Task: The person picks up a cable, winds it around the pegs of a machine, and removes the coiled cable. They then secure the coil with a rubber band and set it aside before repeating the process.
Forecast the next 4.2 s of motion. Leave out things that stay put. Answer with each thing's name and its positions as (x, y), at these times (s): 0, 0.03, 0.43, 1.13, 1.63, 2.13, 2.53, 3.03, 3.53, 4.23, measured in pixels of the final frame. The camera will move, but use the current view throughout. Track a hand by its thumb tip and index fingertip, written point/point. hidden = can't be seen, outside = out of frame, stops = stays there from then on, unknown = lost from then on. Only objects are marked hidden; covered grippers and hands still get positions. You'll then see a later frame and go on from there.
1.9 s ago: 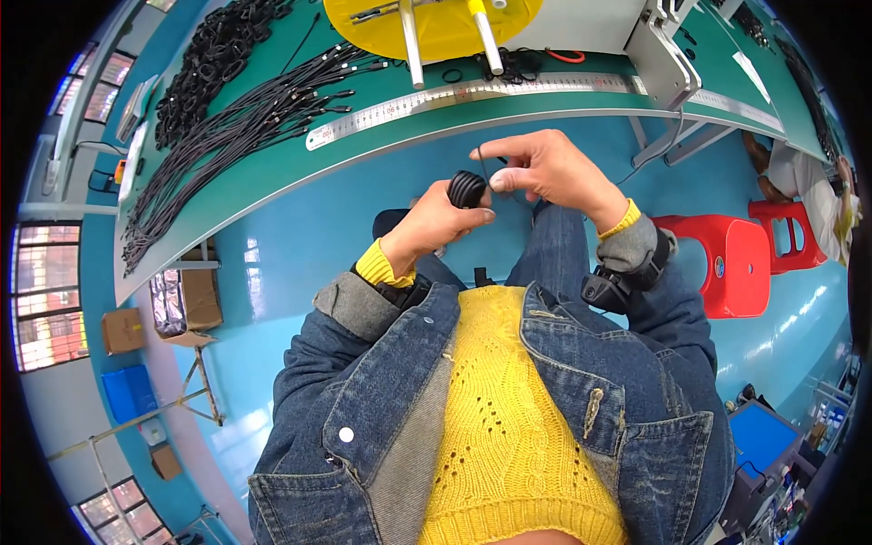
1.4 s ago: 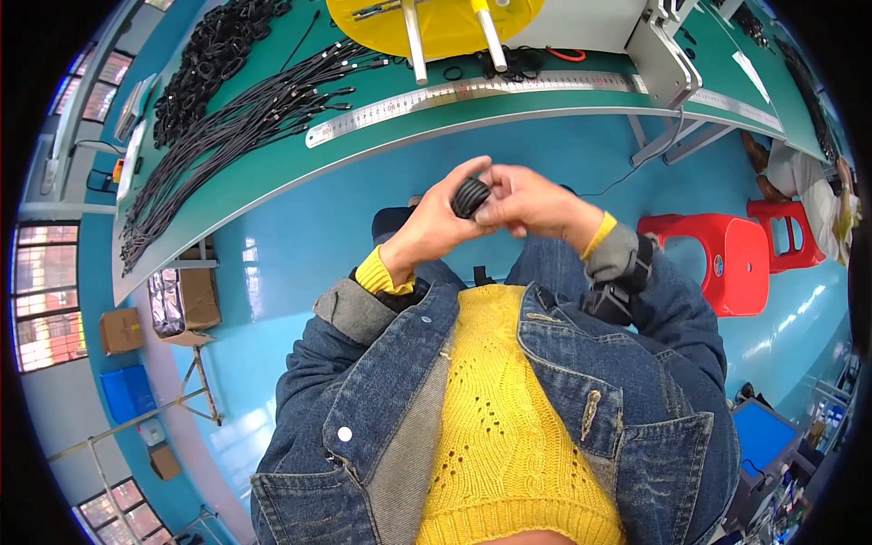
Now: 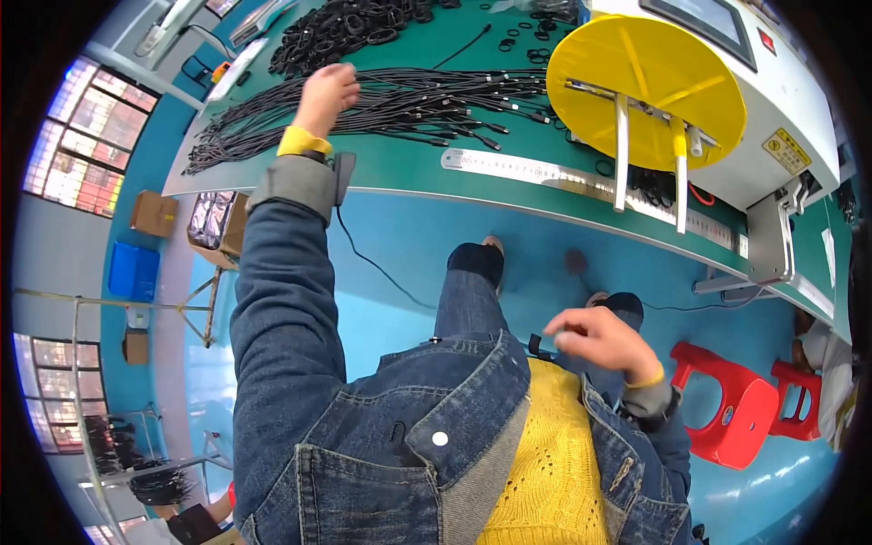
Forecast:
black cable: hidden hidden (381, 129) (424, 170) (589, 138) (610, 102) (607, 104) (619, 119) (639, 155) (652, 154)
left hand: (357, 70)/(366, 70) (359, 78)/(358, 74) (393, 128)/(393, 121) (580, 207)/(601, 194) (625, 155)/(620, 148) (606, 113)/(608, 107) (591, 110)/(594, 100) (590, 130)/(600, 111) (600, 168)/(615, 139) (638, 175)/(653, 129)
right hand: (567, 342)/(557, 337) (560, 355)/(543, 341) outside (683, 284)/(718, 234) (712, 212)/(724, 197) (662, 163)/(672, 185) (642, 282)/(647, 290) (624, 307)/(628, 309) (615, 305)/(620, 308) (646, 196)/(665, 185)

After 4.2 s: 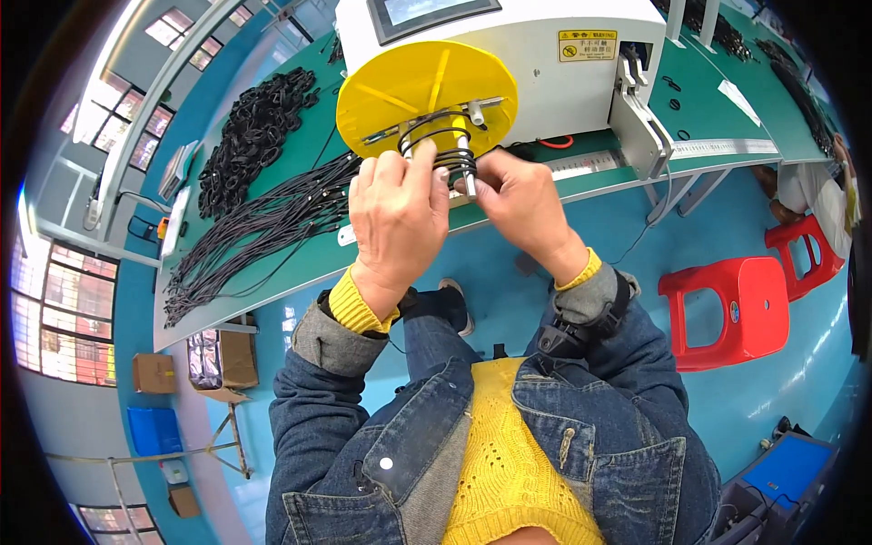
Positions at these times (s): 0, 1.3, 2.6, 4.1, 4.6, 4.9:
black cable: (443, 154) (474, 229) (480, 316) (439, 280) (485, 301) (466, 295)
black rubber band: hidden hidden hidden (462, 312) (474, 285) (478, 320)
left hand: (434, 179)/(420, 140) (467, 237)/(452, 232) (493, 328)/(496, 333) (455, 279)/(459, 280) (497, 316)/(494, 309) (482, 303)/(477, 297)
right hand: (466, 186)/(481, 166) (469, 225)/(486, 207) (492, 312)/(483, 312) (481, 332)/(475, 335) (485, 307)/(475, 269) (477, 320)/(481, 293)

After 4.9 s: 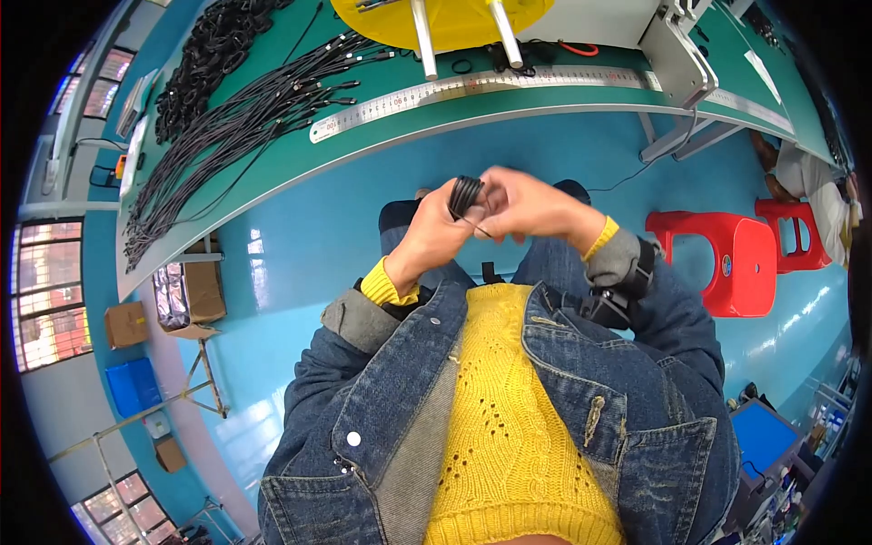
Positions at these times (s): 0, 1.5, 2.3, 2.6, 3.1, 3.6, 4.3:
black cable: hidden (249, 172) (297, 160) (433, 8) (407, 13) (418, 19) (464, 41)
left hand: (484, 208)/(477, 201) (259, 161)/(251, 159) (471, 102)/(474, 89) (434, 13)/(431, 7) (399, 27)/(398, 20) (405, 42)/(401, 21) (437, 43)/(436, 9)
right hand: (478, 228)/(482, 197) (474, 241)/(480, 243) (582, 95)/(578, 64) (517, 28)/(521, 15) (552, 109)/(554, 110) (536, 169)/(537, 167) (529, 108)/(533, 107)

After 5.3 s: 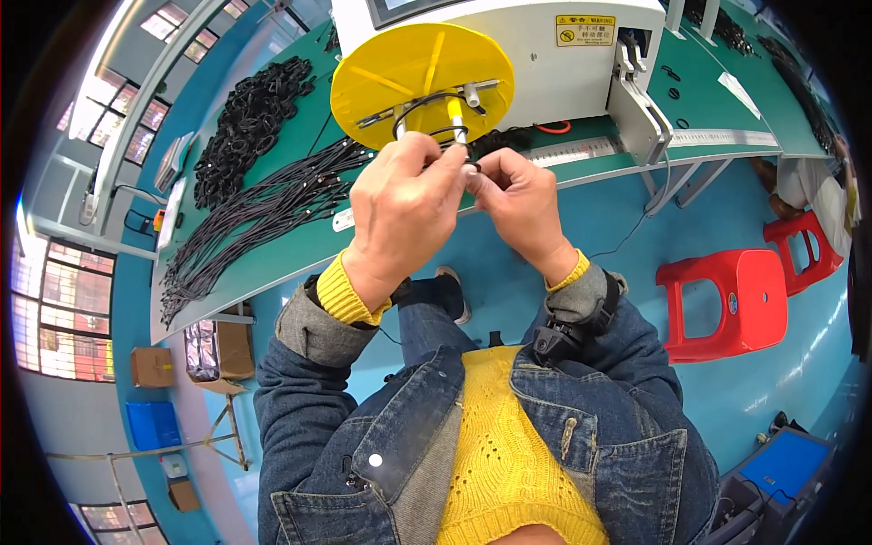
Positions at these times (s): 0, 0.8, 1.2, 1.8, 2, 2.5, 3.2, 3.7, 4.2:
black cable: (443, 147) (445, 158) (448, 150) (453, 151) (461, 181) (465, 296) (476, 294) (472, 305) (465, 287)
left hand: (458, 174)/(461, 152) (424, 165)/(418, 119) (445, 171)/(429, 151) (448, 168)/(430, 157) (451, 199)/(435, 191) (470, 249)/(487, 279) (494, 311)/(488, 318) (485, 320)/(483, 327) (485, 301)/(482, 295)
right hand: (463, 177)/(472, 177) (460, 178)/(469, 101) (462, 155)/(479, 104) (458, 163)/(468, 132) (462, 190)/(476, 163) (472, 271)/(480, 262) (480, 290)/(482, 283) (480, 296)/(481, 293) (461, 171)/(462, 165)

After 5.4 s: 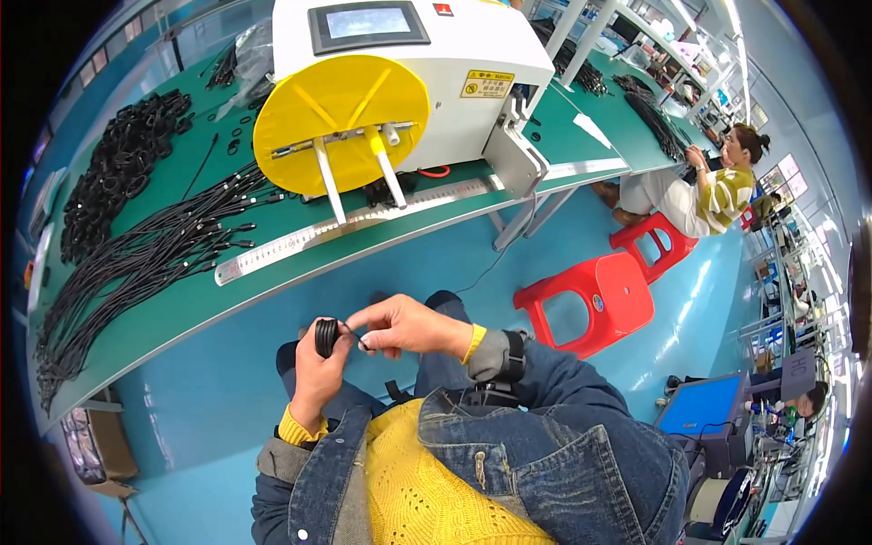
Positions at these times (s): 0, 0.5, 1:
black cable: (326, 339) (353, 338) (315, 334)
black rubber band: (354, 335) (331, 321) hidden
left hand: (347, 337)/(343, 335) (372, 344)/(357, 335) (356, 352)/(345, 326)
right hand: (366, 344)/(349, 336) (373, 338)/(333, 304) (357, 307)/(351, 304)

